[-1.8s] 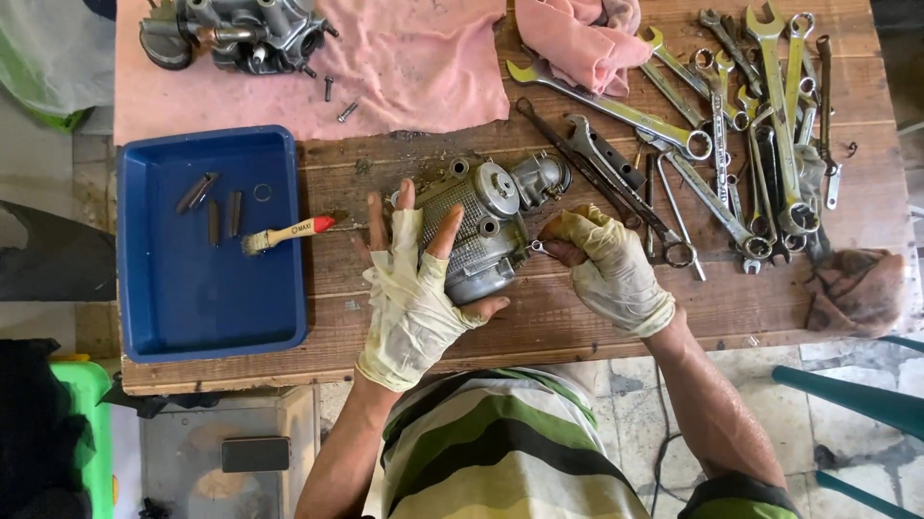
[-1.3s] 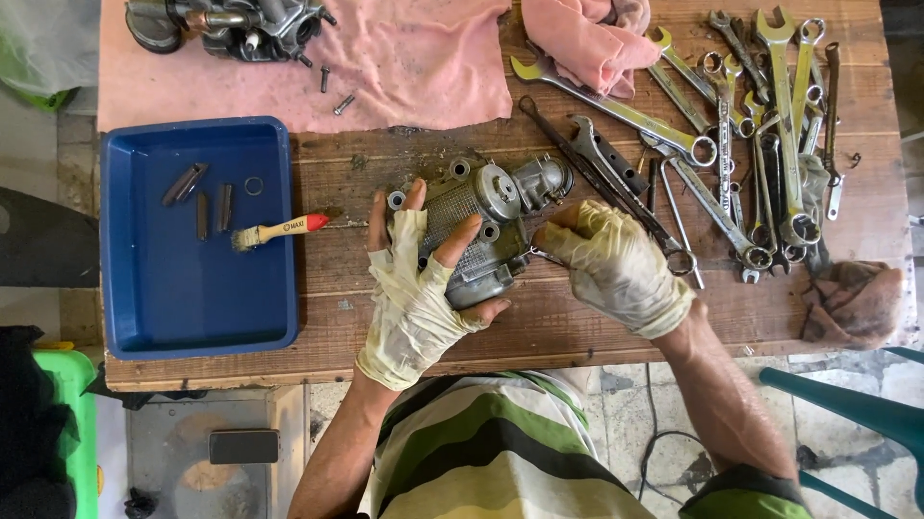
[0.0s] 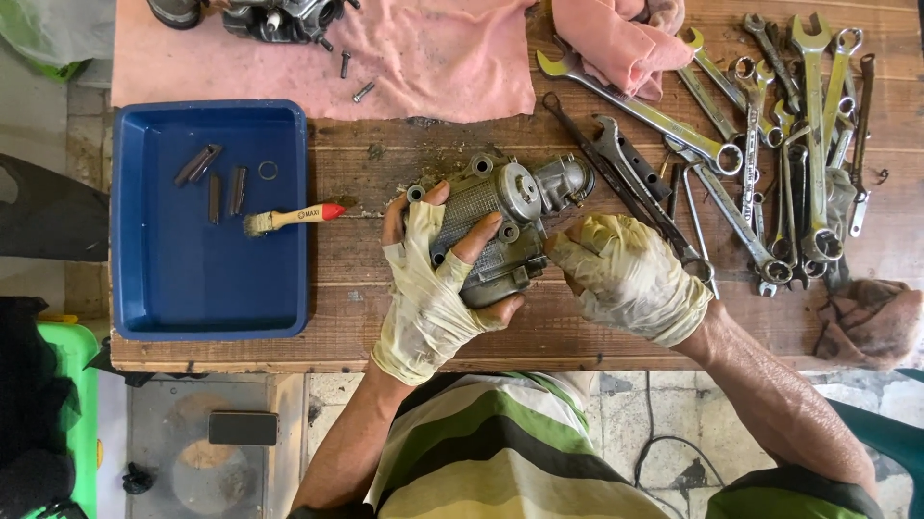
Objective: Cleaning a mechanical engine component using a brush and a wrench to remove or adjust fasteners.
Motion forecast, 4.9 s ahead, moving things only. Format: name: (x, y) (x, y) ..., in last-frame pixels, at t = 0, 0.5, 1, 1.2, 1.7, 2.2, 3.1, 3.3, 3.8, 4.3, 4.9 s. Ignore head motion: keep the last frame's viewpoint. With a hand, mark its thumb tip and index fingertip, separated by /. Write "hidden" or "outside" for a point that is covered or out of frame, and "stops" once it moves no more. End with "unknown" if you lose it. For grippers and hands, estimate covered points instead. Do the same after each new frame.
left hand: (520, 291)/(495, 218) (528, 291)/(497, 217) (526, 285)/(495, 215) (528, 288)/(497, 215) (530, 299)/(500, 220) (493, 294)/(479, 217) (486, 252)/(455, 171) (493, 255)/(457, 167) (499, 244)/(463, 174) (495, 243)/(460, 174) (513, 328)/(462, 217)
right hand: (574, 252)/(550, 244) (564, 257)/(555, 247) (551, 264)/(561, 254) (552, 266)/(565, 258) (609, 238)/(593, 224) (589, 236)/(588, 218) (436, 309)/(534, 257) (446, 308)/(534, 259) (446, 307)/(535, 269) (476, 338)/(525, 258) (600, 248)/(594, 217)

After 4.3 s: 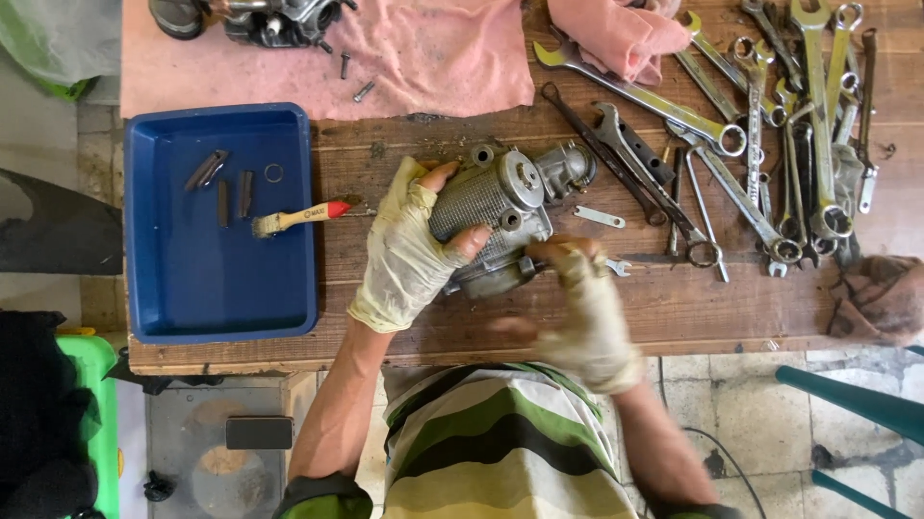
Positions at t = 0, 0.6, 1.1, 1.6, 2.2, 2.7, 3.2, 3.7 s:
round metal cover: (497, 278) (497, 278) (497, 278) (497, 278) (497, 278) (497, 278) (502, 292) (512, 322)
left hand: (494, 229)/(457, 163) (515, 312)/(459, 203) (486, 296)/(457, 195) (505, 313)/(455, 205) (506, 311)/(448, 199) (477, 321)/(421, 272) (470, 313)/(455, 291) (481, 352)/(450, 291)
right hand: (480, 326)/(525, 244) (601, 233)/(594, 202) (593, 238)/(568, 221) (527, 271)/(515, 243) (536, 260)/(535, 239) (518, 296)/(559, 295) (524, 296)/(556, 303) (545, 374)/(564, 356)

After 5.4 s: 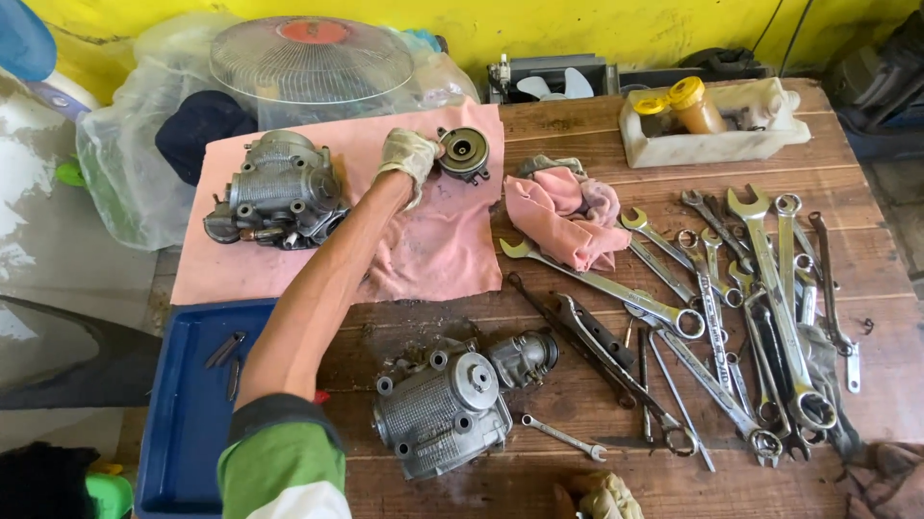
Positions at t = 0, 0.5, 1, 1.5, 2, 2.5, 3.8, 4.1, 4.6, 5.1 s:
small flat metal plate with a hole: hidden hidden hidden (553, 518) outside stops
left hand: (449, 151)/(441, 155) (417, 286)/(410, 274) (400, 473)/(392, 414) (429, 479)/(378, 406) (427, 475)/(380, 411) (424, 479)/(382, 411) (447, 488)/(382, 419) (451, 481)/(375, 417) (446, 472)/(361, 392) (429, 471)/(364, 389)

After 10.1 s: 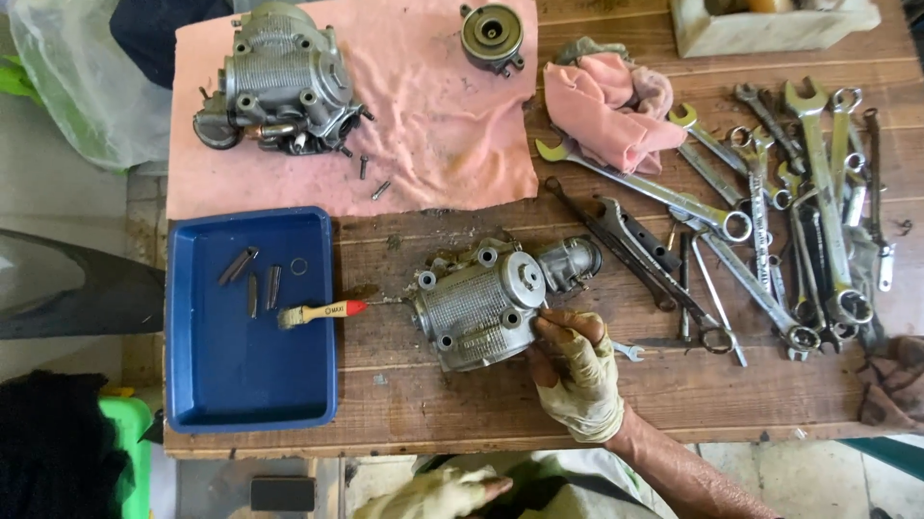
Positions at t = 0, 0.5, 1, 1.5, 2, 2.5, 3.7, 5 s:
grey finned cylinder head with intake elbow: (479, 304) (479, 304) (494, 304) (493, 300) (497, 311) (487, 317) (490, 330) (493, 318)
small silver combination wrench: (622, 349) (593, 335) (589, 337) (591, 342) (594, 340) (589, 338) (614, 307) (587, 301)
left hand: outside/(513, 480) (530, 370)/(491, 290) (496, 348)/(497, 282) (489, 338)/(487, 267) (509, 356)/(486, 282) (472, 386)/(417, 288) (486, 396)/(474, 296) (524, 262)/(557, 248)
right hand: (539, 345)/(542, 323) (594, 355)/(604, 320) (619, 371)/(605, 321) (612, 367)/(601, 334) (611, 370)/(607, 323) (590, 350)/(597, 315) (613, 315)/(601, 282) (600, 335)/(583, 304)

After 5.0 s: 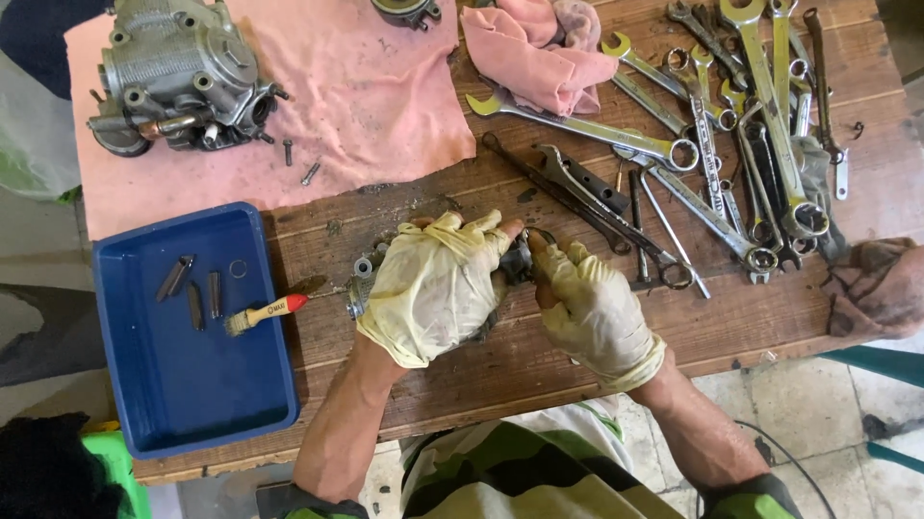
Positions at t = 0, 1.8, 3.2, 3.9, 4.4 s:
left hand: (450, 218)/(488, 200) (509, 288)/(516, 223) (502, 287)/(522, 217) (428, 227)/(466, 194) (504, 292)/(522, 228)
right hand: (550, 286)/(529, 256) (540, 275)/(531, 261) (548, 273)/(532, 258) (536, 258)/(554, 287) (548, 284)/(543, 278)

